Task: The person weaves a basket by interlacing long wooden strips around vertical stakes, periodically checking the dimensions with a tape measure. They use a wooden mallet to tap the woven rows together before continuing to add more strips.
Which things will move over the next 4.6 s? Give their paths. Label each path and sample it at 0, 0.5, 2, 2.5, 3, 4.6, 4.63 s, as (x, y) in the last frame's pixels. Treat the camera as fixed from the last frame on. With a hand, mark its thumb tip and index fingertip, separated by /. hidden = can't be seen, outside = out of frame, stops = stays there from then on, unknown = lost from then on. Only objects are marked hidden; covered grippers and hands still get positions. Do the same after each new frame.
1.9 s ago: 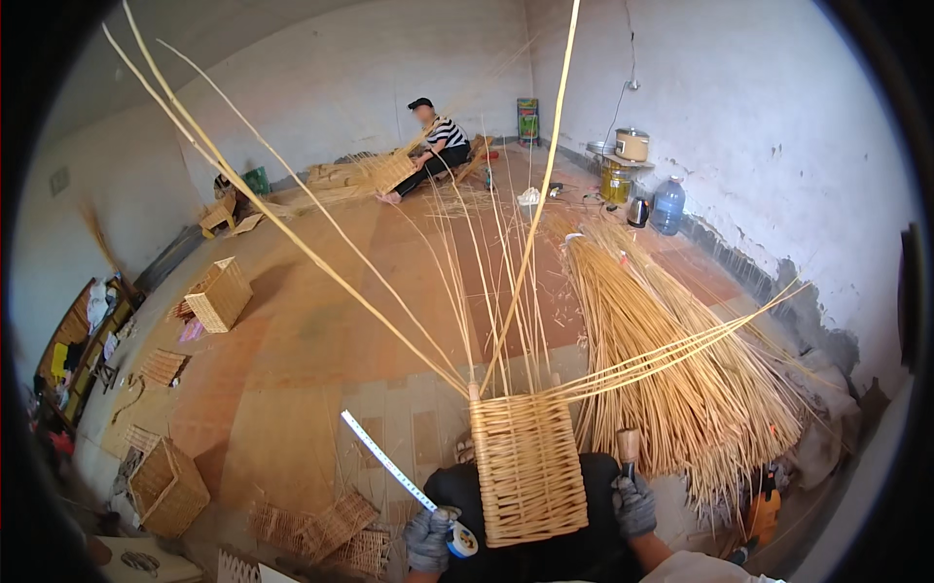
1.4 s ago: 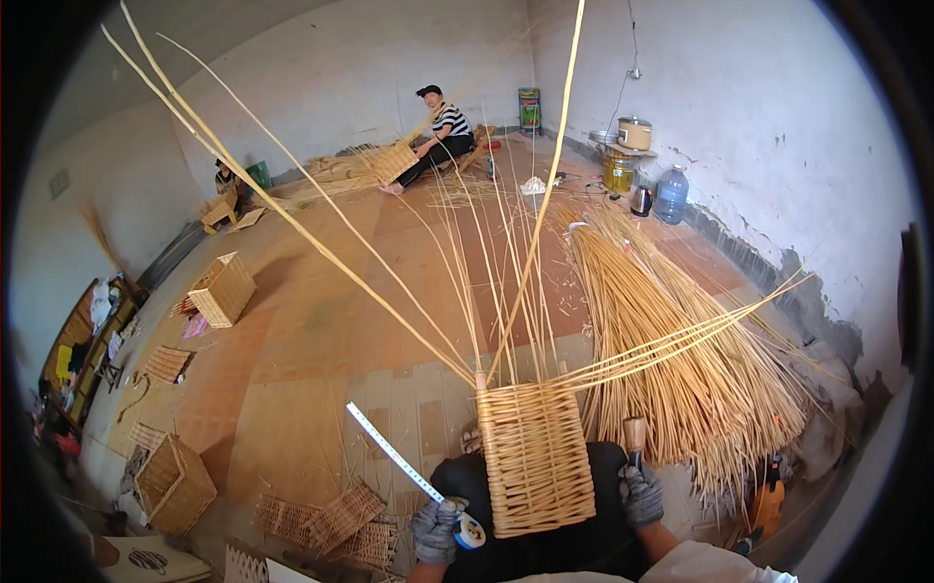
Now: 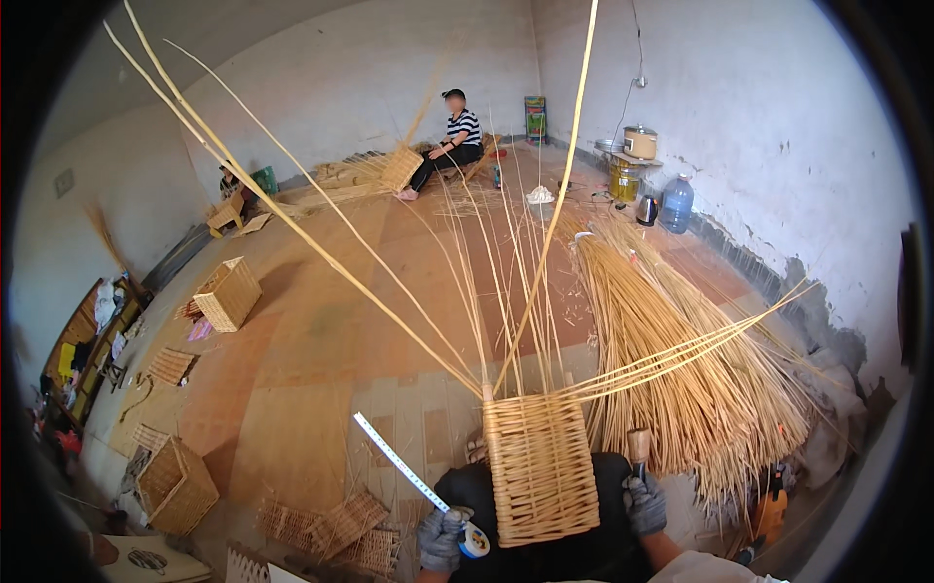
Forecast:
blue and white tape measure: (473, 541) (472, 540) (468, 543) (463, 542) (492, 550) (552, 547) (552, 547)
left hand: (457, 509)/(466, 514) (456, 510)/(464, 514) (451, 514)/(457, 517) (446, 511)/(450, 517) (491, 523)/(486, 524) (499, 431)/(478, 410) (497, 431)/(477, 407)
right hand: (635, 478)/(627, 486) (635, 477)/(628, 485) (633, 479)/(627, 488) (637, 504)/(631, 511) (645, 504)/(646, 502) (543, 511)/(536, 525) (541, 512)/(535, 526)

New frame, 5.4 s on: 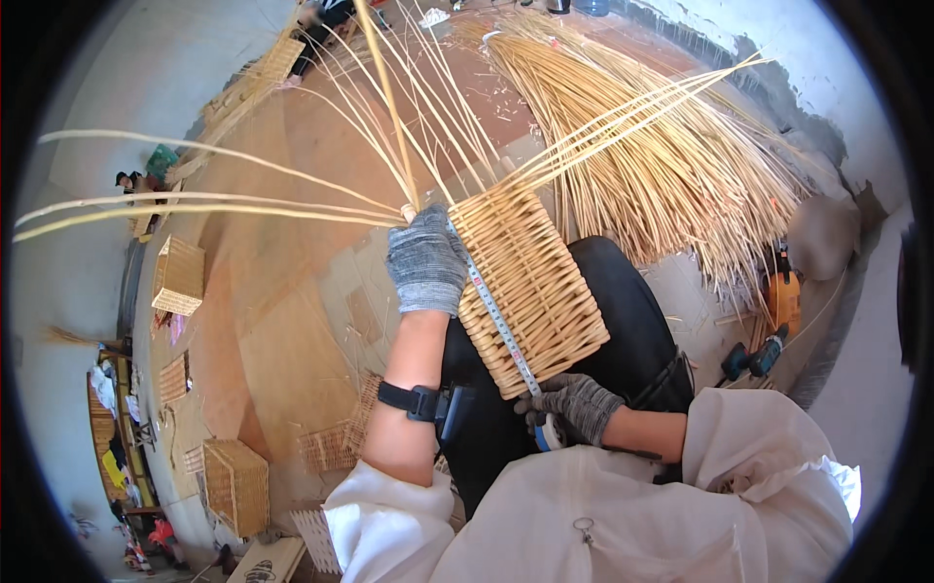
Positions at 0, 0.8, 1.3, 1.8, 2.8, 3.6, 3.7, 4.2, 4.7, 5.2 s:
blue and white tape measure: (547, 434) (568, 432) (558, 437) (551, 441) (574, 414) (571, 430) (572, 431) (559, 436) (548, 439) (548, 440)
left hand: (445, 234)/(442, 213) (435, 256)/(419, 239) (435, 245)/(423, 221) (432, 243)/(424, 219) (517, 401)/(511, 394) (514, 391)/(504, 382) (477, 357)/(468, 346) (431, 243)/(419, 213) (436, 232)/(422, 212) (435, 234)/(420, 212)
right hand: (533, 402)/(522, 398) (547, 391)/(542, 404) (534, 405)/(531, 411) (531, 407)/(523, 403) (566, 367)/(556, 368) (546, 388)/(539, 399) (543, 389)/(537, 399) (529, 399)/(527, 406) (527, 403)/(521, 401) (528, 406)/(519, 400)

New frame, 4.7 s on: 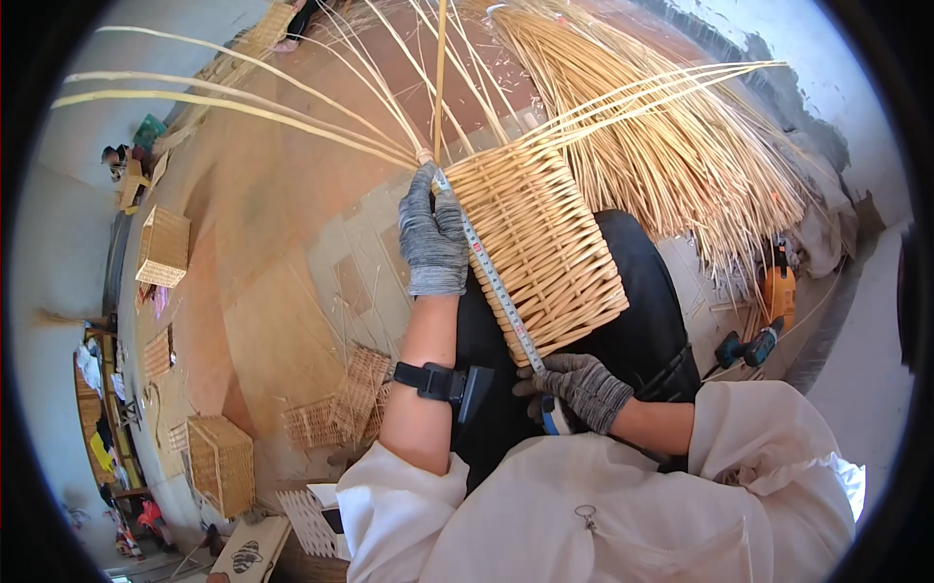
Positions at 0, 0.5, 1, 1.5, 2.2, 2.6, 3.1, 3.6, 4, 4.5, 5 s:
unfinished wicker basket with long stakes: (536, 248) (535, 248) (532, 250) (529, 251) (521, 244) (525, 245) (520, 276) stops
blue and white tape measure: (555, 417) (554, 418) (555, 419) (581, 407) (566, 408) (563, 406) (705, 272) hidden hidden hidden hidden
left hand: (442, 191)/(428, 170) (442, 193)/(426, 170) (445, 193)/(425, 174) (407, 183)/(406, 171) (405, 176)/(427, 157) (380, 187)/(414, 166) (429, 228)/(417, 208) (462, 246)/(428, 234) (461, 248)/(427, 230) (458, 245)/(435, 234) (456, 248)/(434, 239)
right hand: (534, 379)/(526, 376) (535, 381)/(524, 375) (538, 374)/(527, 370) (547, 366)/(541, 375) (542, 364)/(536, 376) (541, 365)/(533, 370) (708, 231)/(702, 236) (652, 214)/(648, 196) (568, 159)/(566, 154) (486, 77)/(470, 78) (615, 182)/(595, 174)

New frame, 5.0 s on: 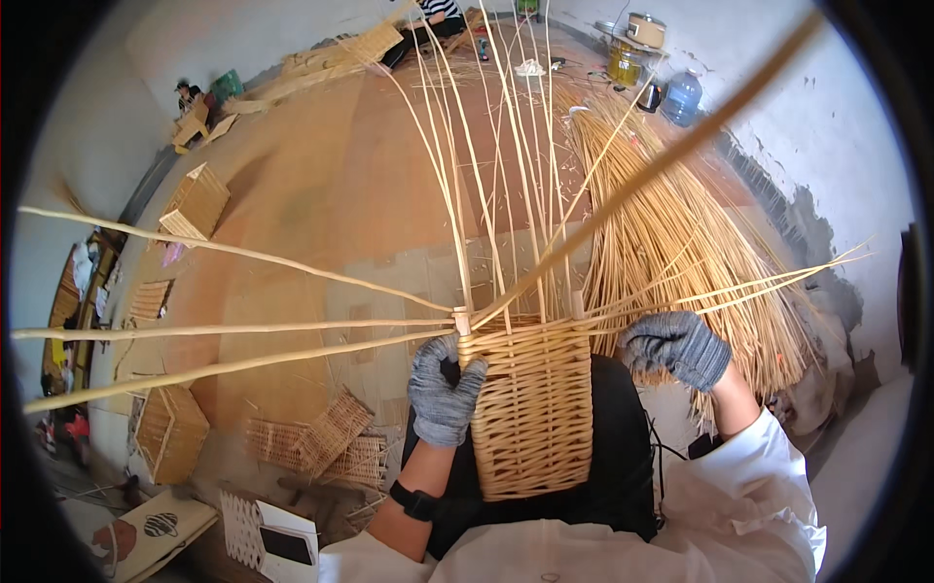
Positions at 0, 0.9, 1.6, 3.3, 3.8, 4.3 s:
left hand: (480, 363)/(463, 347) (473, 361)/(454, 344) (491, 330)/(497, 298) (507, 330)/(506, 323) (506, 337)/(504, 323) (497, 328)/(492, 319)
right hand: (639, 351)/(624, 338) (522, 177)/(515, 177) (610, 303)/(609, 292) (611, 301)/(611, 266) (660, 301)/(641, 307) (649, 470)/(650, 465)

